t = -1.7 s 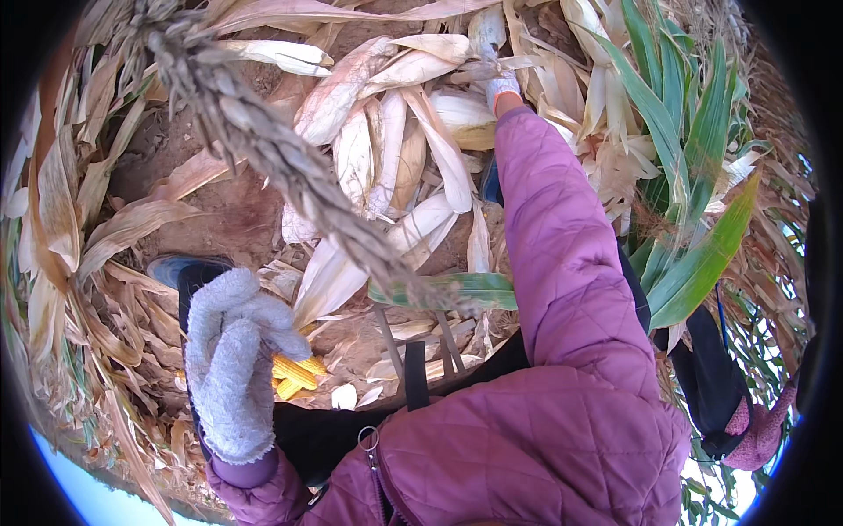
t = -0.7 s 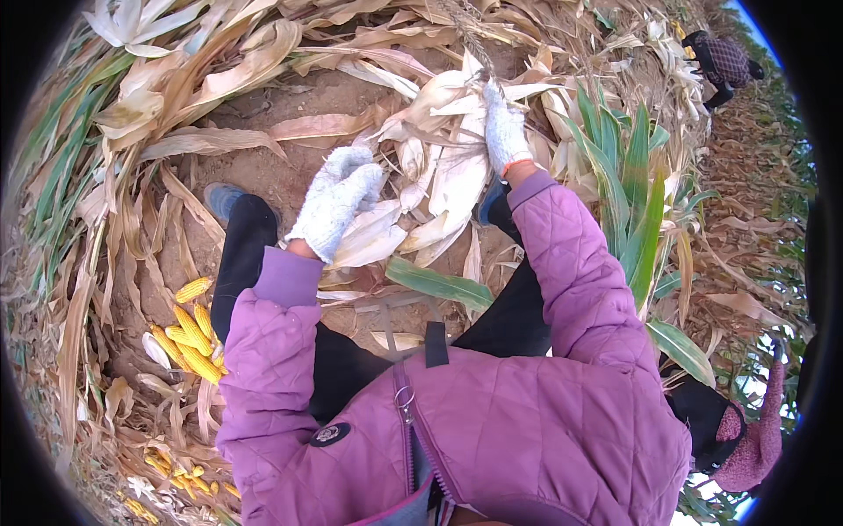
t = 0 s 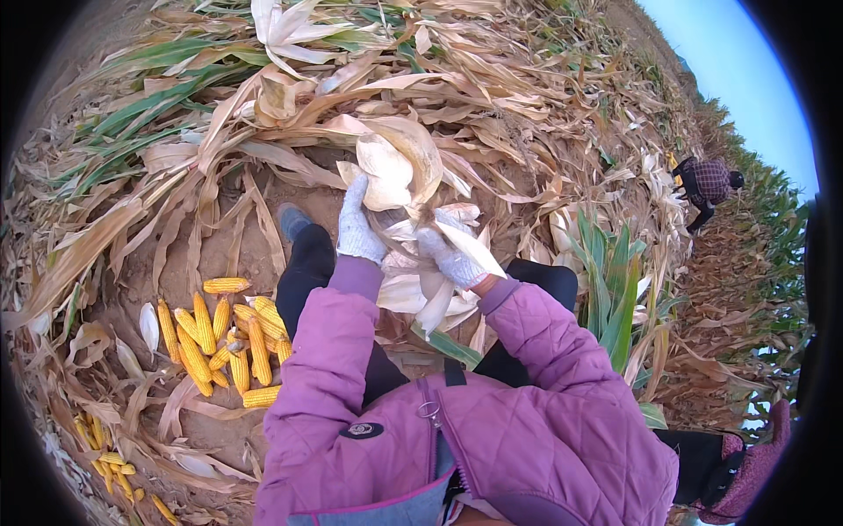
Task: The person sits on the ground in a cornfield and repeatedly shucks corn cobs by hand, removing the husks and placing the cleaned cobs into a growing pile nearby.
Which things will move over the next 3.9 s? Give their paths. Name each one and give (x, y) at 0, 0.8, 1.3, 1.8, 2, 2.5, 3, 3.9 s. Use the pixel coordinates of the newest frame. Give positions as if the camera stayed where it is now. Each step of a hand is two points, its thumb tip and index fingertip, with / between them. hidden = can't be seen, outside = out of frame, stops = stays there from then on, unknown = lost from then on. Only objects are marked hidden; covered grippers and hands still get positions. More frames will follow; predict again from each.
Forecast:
yellow corn cob, initially in tan husk: (406, 158) (387, 185) (393, 188) (409, 190) (415, 196) (419, 204) (414, 203) (402, 205)
left hand: (359, 178)/(378, 168) (377, 160)/(378, 150) (405, 150)/(402, 152) (406, 151)/(405, 151) (418, 163)/(412, 160) (424, 175)/(418, 171) (422, 174)/(413, 169) (410, 159)/(399, 154)
right hand: (423, 234)/(423, 221) (406, 183)/(415, 153) (410, 190)/(418, 158) (418, 184)/(422, 157) (429, 170)/(430, 155) (432, 177)/(430, 169) (425, 179)/(427, 168) (436, 161)/(429, 161)

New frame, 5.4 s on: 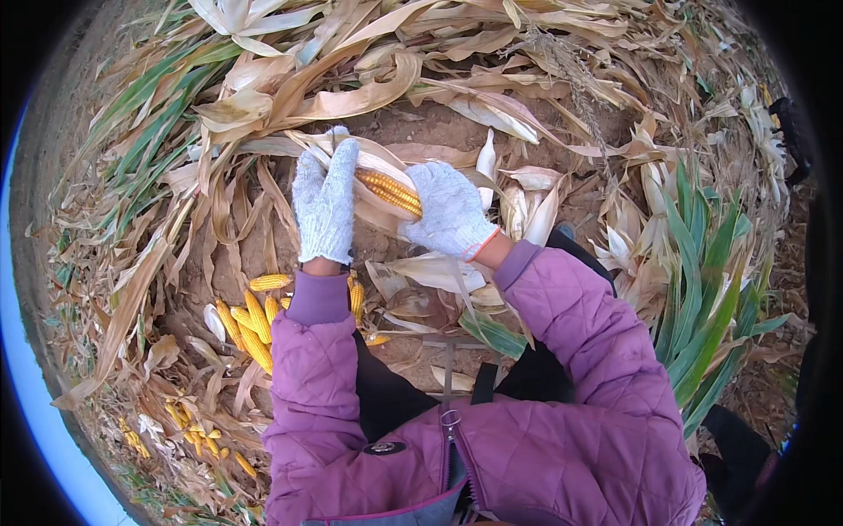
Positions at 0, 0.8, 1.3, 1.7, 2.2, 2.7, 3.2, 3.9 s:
yellow corn cob, initially in tan husk: (387, 192) (412, 162) (492, 119) (465, 143) (460, 170) (445, 152) hidden hidden
tan corn husk: hidden (388, 201) (438, 227) (457, 275) (504, 282) (459, 279) (412, 230) (609, 54)
left hand: (347, 145)/(345, 137) (347, 158)/(370, 148) (438, 200)/(427, 168) (473, 229)/(476, 198) (495, 237)/(487, 227) (504, 274)/(502, 268) (461, 238)/(457, 234) (315, 148)/(297, 126)
right hand: (403, 222)/(410, 178) (405, 180)/(414, 152) (520, 92)/(479, 105) (491, 109)/(442, 126) (446, 163)/(434, 166) (445, 127)/(437, 135) (464, 195)/(430, 185) (623, 82)/(600, 65)

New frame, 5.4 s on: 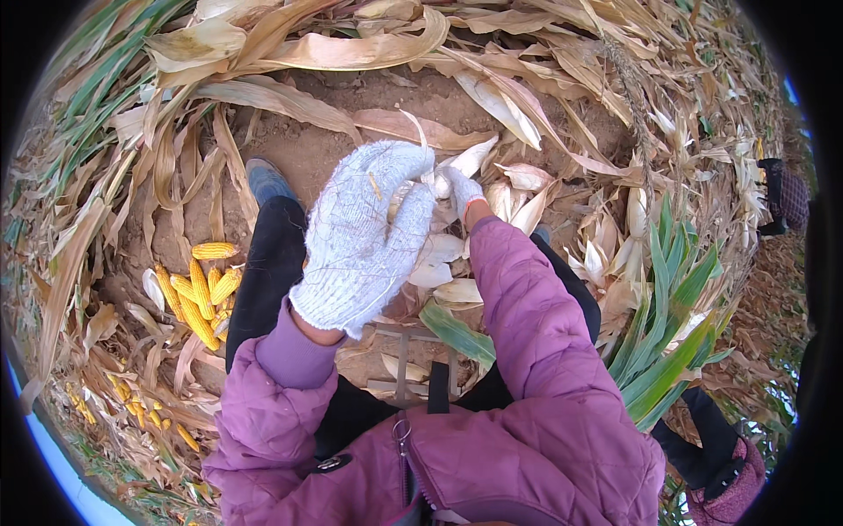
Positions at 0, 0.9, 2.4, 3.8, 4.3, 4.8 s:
yellow corn cob, initially in white husk: (464, 163) (433, 206) (433, 176) (471, 207) (522, 169) (579, 154)
left hand: (416, 196)/(421, 162) (412, 156)/(415, 117) (369, 121)/(381, 119) (433, 165)/(430, 158) (466, 170)/(474, 161) (330, 167)/(324, 168)
right hand: (446, 166)/(443, 177) (382, 238)/(398, 156) (402, 207)/(414, 145) (455, 154)/(455, 134) (496, 116)/(475, 120) (603, 112)/(587, 104)

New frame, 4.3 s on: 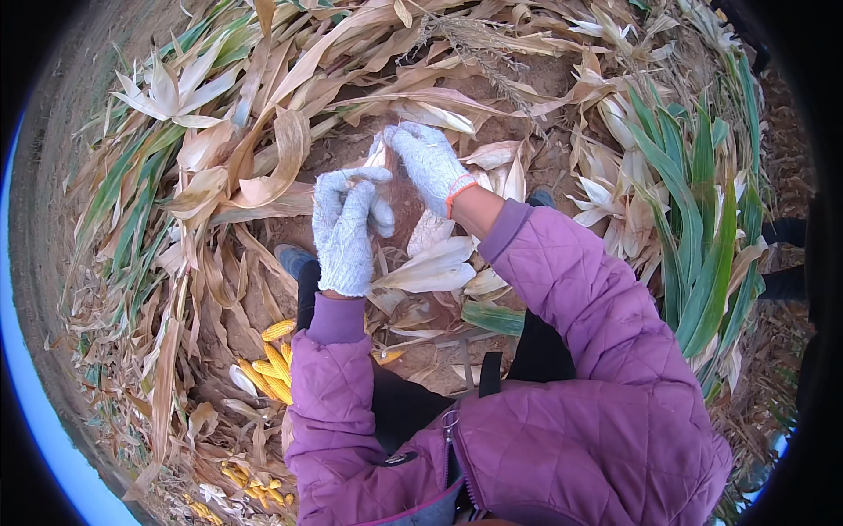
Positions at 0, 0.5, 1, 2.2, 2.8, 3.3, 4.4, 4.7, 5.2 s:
yellow corn cob, initially in white husk: (378, 164) (424, 124) (350, 191) (395, 236) (319, 205) (331, 216) (400, 258) (429, 298) (272, 432)
white corn husk with reddish silk: hidden (349, 203) hidden (441, 114) (248, 145) (262, 139) (402, 115) (437, 126) (622, 113)
left hand: (365, 185)/(369, 176) (300, 226)/(299, 228) (335, 185)/(367, 171) (403, 251)/(411, 206) (295, 197)/(315, 169) (303, 188)/(323, 172) (428, 250)/(406, 205) (452, 269)/(442, 245) (263, 343)/(283, 318)
right hand: (386, 132)/(383, 142) (483, 65)/(469, 69) (370, 169)/(372, 147) (492, 51)/(474, 51) (358, 231)/(347, 184) (361, 192)/(357, 177) (397, 139)/(374, 140) (430, 143)/(417, 161) (615, 129)/(600, 129)

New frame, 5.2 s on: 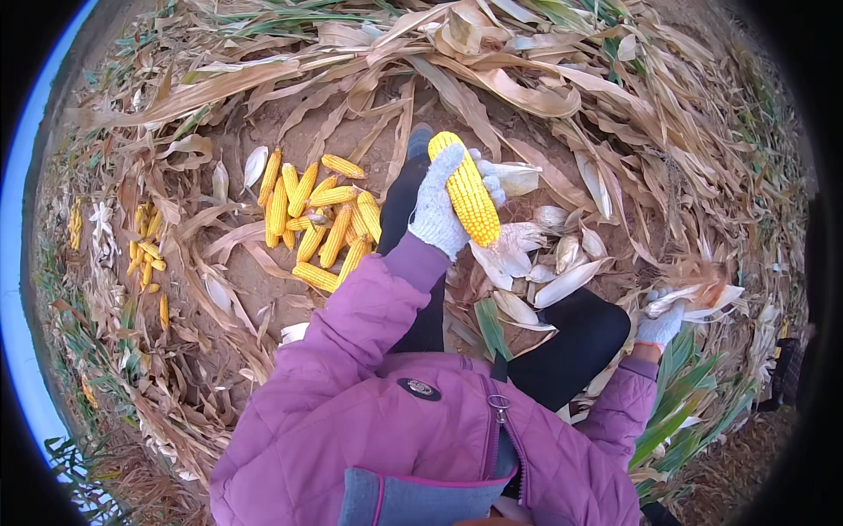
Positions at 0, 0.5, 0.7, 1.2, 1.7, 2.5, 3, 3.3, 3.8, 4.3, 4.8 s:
yellow corn cob, initially in white husk: (465, 188) (258, 169) (258, 169) hidden hidden hidden hidden hidden hidden hidden hidden
white corn husk with reddish silk: (692, 292) (685, 448) (668, 434) hidden hidden hidden hidden hidden hidden hidden hidden
long corn cob with brown silk: (518, 237) (518, 237) (518, 237) (518, 237) (518, 237) (518, 237) (518, 237) (518, 237) (518, 237) (540, 202) (526, 179)
pale pinkish corn husk: hidden hidden hidden hidden hidden hidden hidden hidden hidden (556, 183) (577, 150)
loose cream corn husk: hidden hidden hidden (583, 218) (573, 237) (613, 204) (590, 230) hidden hidden hidden hidden
left hand: (455, 148)/(475, 156) (370, 111)/(381, 104) (465, 94)/(479, 92) (531, 124)/(542, 125) (555, 154)/(557, 153) (568, 203)/(567, 178) (552, 167)/(549, 148) (554, 165)/(551, 147) (548, 167)/(550, 149) (545, 148)/(538, 131) (563, 167)/(552, 155)
right hand: (681, 296)/(673, 288) (666, 417)/(660, 418) (638, 437)/(644, 436) (679, 298)/(679, 291) (581, 243)/(586, 231) (626, 202)/(619, 204) (487, 303)/(480, 300) (534, 232)/(533, 225) (536, 239)/(539, 234) (544, 213)/(545, 216) (576, 179)/(571, 181)

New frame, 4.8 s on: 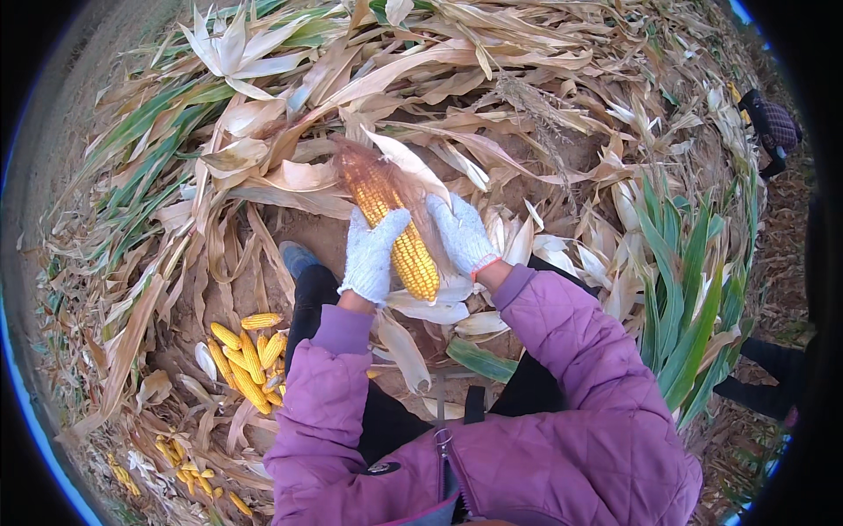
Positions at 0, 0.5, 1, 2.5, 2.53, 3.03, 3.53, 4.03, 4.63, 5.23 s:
long corn cob with brown silk: (394, 230) (421, 250) (382, 234) (413, 200) (415, 198) (386, 215) (226, 221) hidden hidden hidden
pale pinkish corn husk: (411, 168) (437, 131) (510, 106) hidden hidden hidden hidden hidden hidden hidden
slender corn ear in pinkish husk: hidden hidden hidden hidden hidden hidden (426, 247) (426, 247) (426, 247) (424, 283)
left hand: (402, 215)/(389, 201) (439, 254)/(415, 218) (392, 217)/(394, 213) (247, 198)/(265, 196) (257, 196)/(273, 195) (396, 201)/(397, 198) (189, 242)/(214, 221) (289, 202)/(329, 194) (318, 200)/(345, 196) (294, 217)/(325, 201)
right hand: (430, 202)/(432, 200) (436, 163)/(433, 158) (510, 130)/(503, 140) (422, 233)/(432, 215) (424, 227)/(429, 216) (406, 241)/(396, 226) (428, 197)/(432, 203) (406, 216)/(407, 208) (420, 197)/(425, 188) (440, 297)/(432, 278)

